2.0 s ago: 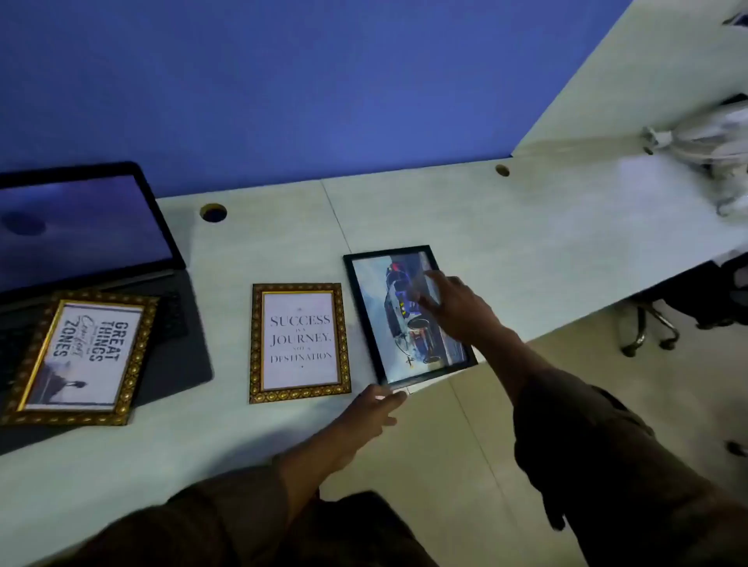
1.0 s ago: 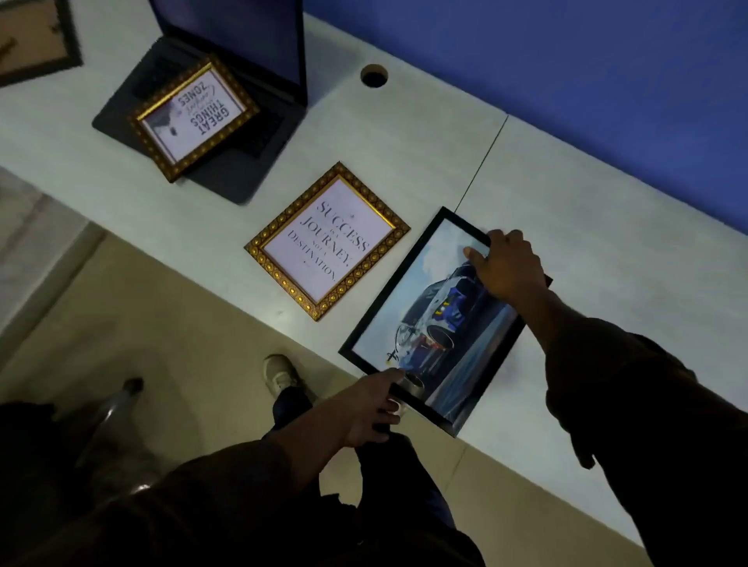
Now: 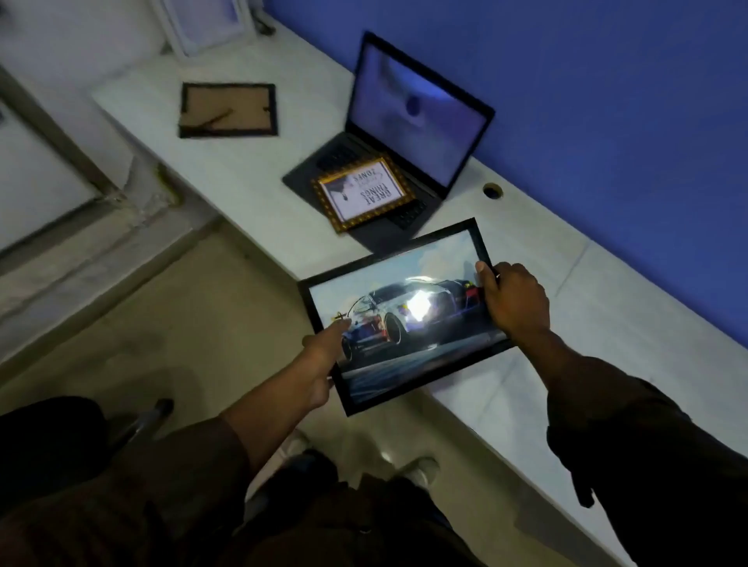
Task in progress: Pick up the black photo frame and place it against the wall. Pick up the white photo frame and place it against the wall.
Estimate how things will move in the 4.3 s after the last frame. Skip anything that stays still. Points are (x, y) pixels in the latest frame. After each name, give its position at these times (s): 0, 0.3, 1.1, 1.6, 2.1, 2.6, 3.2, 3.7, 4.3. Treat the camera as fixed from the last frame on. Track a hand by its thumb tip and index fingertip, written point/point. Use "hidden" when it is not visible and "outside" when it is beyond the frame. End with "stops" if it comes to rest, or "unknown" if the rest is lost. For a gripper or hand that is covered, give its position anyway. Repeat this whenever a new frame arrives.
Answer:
black frame with race car picture: (404, 316) (261, 210) (157, 24) outside outside (340, 24) (344, 25) (332, 23) (332, 23)
white patterned 'Small Steps' frame: (208, 19) (208, 19) (208, 19) (208, 19) (208, 19) (208, 19) (208, 19) (208, 19) outside
left hand: (348, 314)/(336, 333) (168, 198)/(169, 229) outside/(35, 9) outside outside outside outside outside/(233, 3) outside
right hand: (484, 264)/(495, 285) (342, 162)/(358, 187) outside/(255, 29) outside outside (355, 9)/(377, 34) (359, 6)/(375, 27) (271, 2)/(301, 3) outside

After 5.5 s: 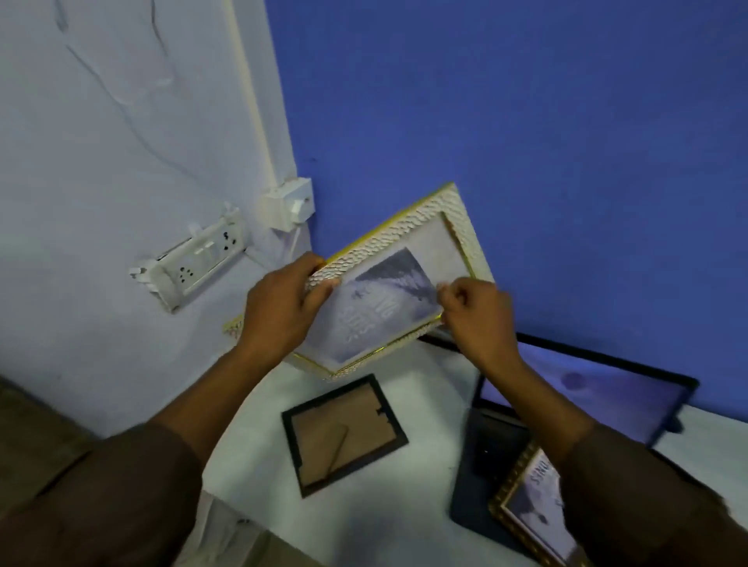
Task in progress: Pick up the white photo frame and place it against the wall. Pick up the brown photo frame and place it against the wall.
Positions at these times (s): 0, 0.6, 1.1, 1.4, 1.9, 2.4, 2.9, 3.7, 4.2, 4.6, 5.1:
white patterned 'Small Steps' frame: (372, 292) outside outside outside outside outside outside stops
brown-gold 'Success Is a Journey' frame: outside outside outside outside outside outside outside outside outside (549, 535) (385, 403)
left hand: (334, 276)/(325, 270) outside outside/(711, 364) outside outside (745, 389)/(705, 355) outside/(679, 364) outside outside outside/(516, 548) (363, 441)/(354, 424)
right hand: (446, 285)/(453, 315) outside outside outside outside outside outside outside outside (631, 564)/(621, 531) (426, 392)/(424, 369)

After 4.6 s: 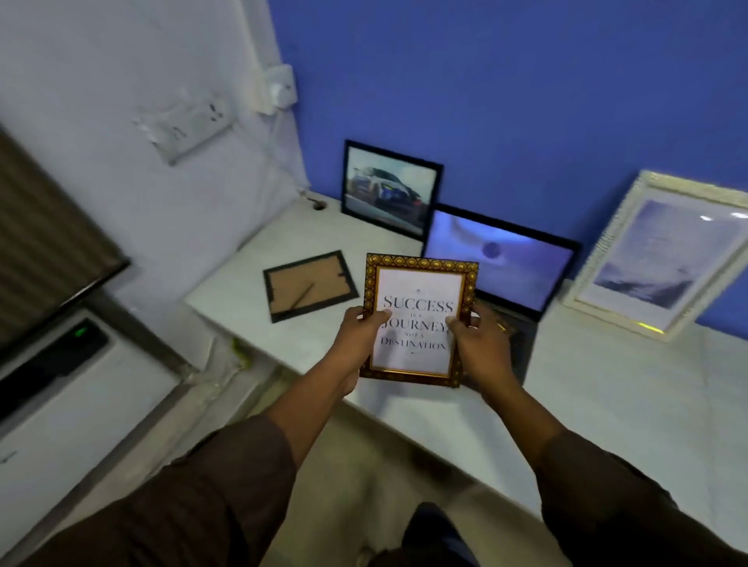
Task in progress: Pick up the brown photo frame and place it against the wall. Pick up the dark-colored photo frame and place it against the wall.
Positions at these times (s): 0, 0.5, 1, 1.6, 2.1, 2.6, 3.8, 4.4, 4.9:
brown-gold 'Success Is a Journey' frame: (417, 319) (317, 234) (288, 204) (245, 218) stops
dark 'Stay Focused' frame: (310, 285) (310, 285) (310, 285) (310, 285) (310, 285) (310, 287) (328, 240) (385, 279) (522, 335)
left hand: (390, 312)/(383, 312) (288, 240)/(285, 233) (271, 213)/(256, 204) (236, 231)/(215, 219) (235, 228)/(211, 226) (261, 261)/(241, 272) (320, 258)/(320, 237) (351, 250)/(359, 249) (488, 291)/(501, 306)
right hand: (451, 317)/(455, 305) (340, 215)/(345, 205) (302, 175)/(302, 167) (253, 195)/(257, 185) (253, 199)/(263, 190) (311, 240)/(328, 234) (348, 212)/(352, 224) (437, 261)/(427, 273) (596, 340)/(570, 347)

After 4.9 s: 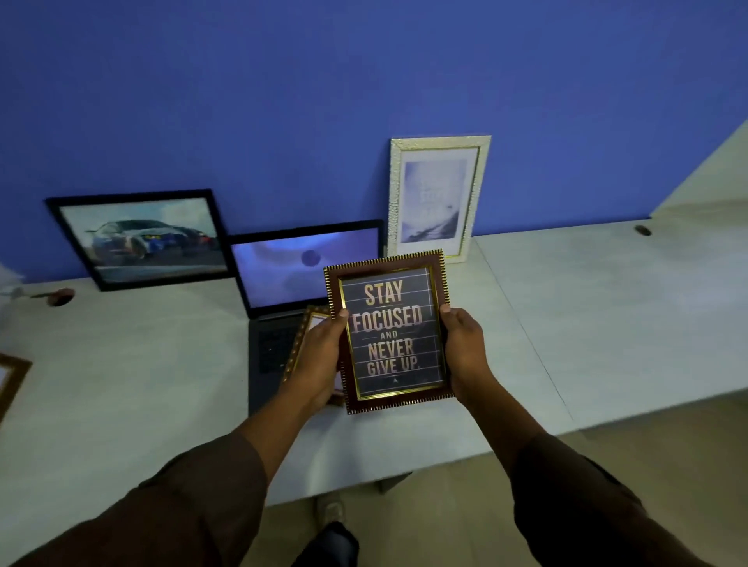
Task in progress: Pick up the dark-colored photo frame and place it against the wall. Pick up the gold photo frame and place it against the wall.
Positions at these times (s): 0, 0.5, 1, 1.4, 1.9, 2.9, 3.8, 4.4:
dark 'Stay Focused' frame: (390, 331) (446, 293) (465, 268) (462, 278) (463, 298) (470, 296) stops
gold 'Great Things' frame: (306, 348) (306, 348) (306, 348) (306, 348) (306, 348) (306, 348) (331, 355) (285, 362)
left hand: (344, 313)/(362, 319) (401, 271)/(419, 286) (428, 253)/(447, 263) (423, 264)/(441, 268) (417, 297)/(438, 299) (390, 325)/(410, 342) (310, 346)/(311, 364) (232, 334)/(209, 340)
right hand: (447, 306)/(431, 320) (496, 273)/(480, 286) (508, 249)/(492, 261) (504, 262)/(482, 266) (508, 283)/(485, 287) (507, 329)/(496, 332) (358, 343)/(361, 341) (297, 322)/(287, 318)

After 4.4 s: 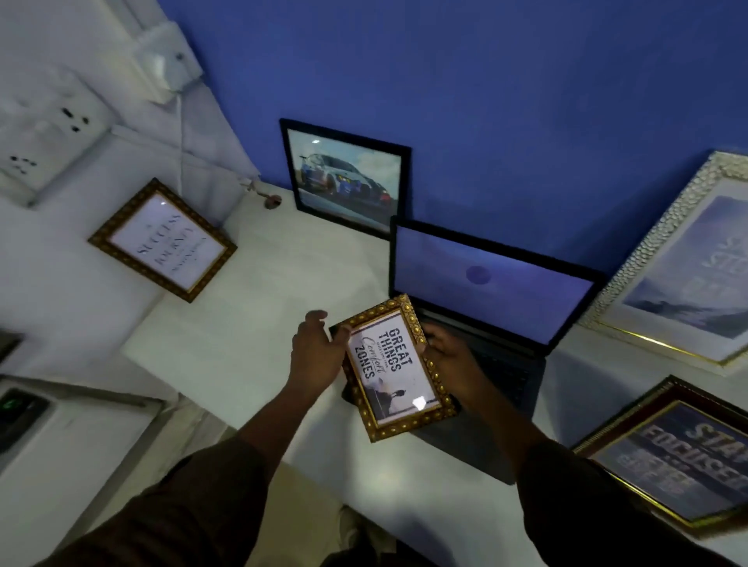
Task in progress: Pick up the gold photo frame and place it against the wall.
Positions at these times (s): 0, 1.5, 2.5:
gold 'Great Things' frame: (392, 367) (242, 284) (270, 291)
left hand: (348, 325)/(330, 317) (165, 259)/(209, 267) (212, 285)/(231, 283)
right hand: (418, 345)/(411, 332) (265, 230)/(257, 251) (287, 239)/(280, 256)

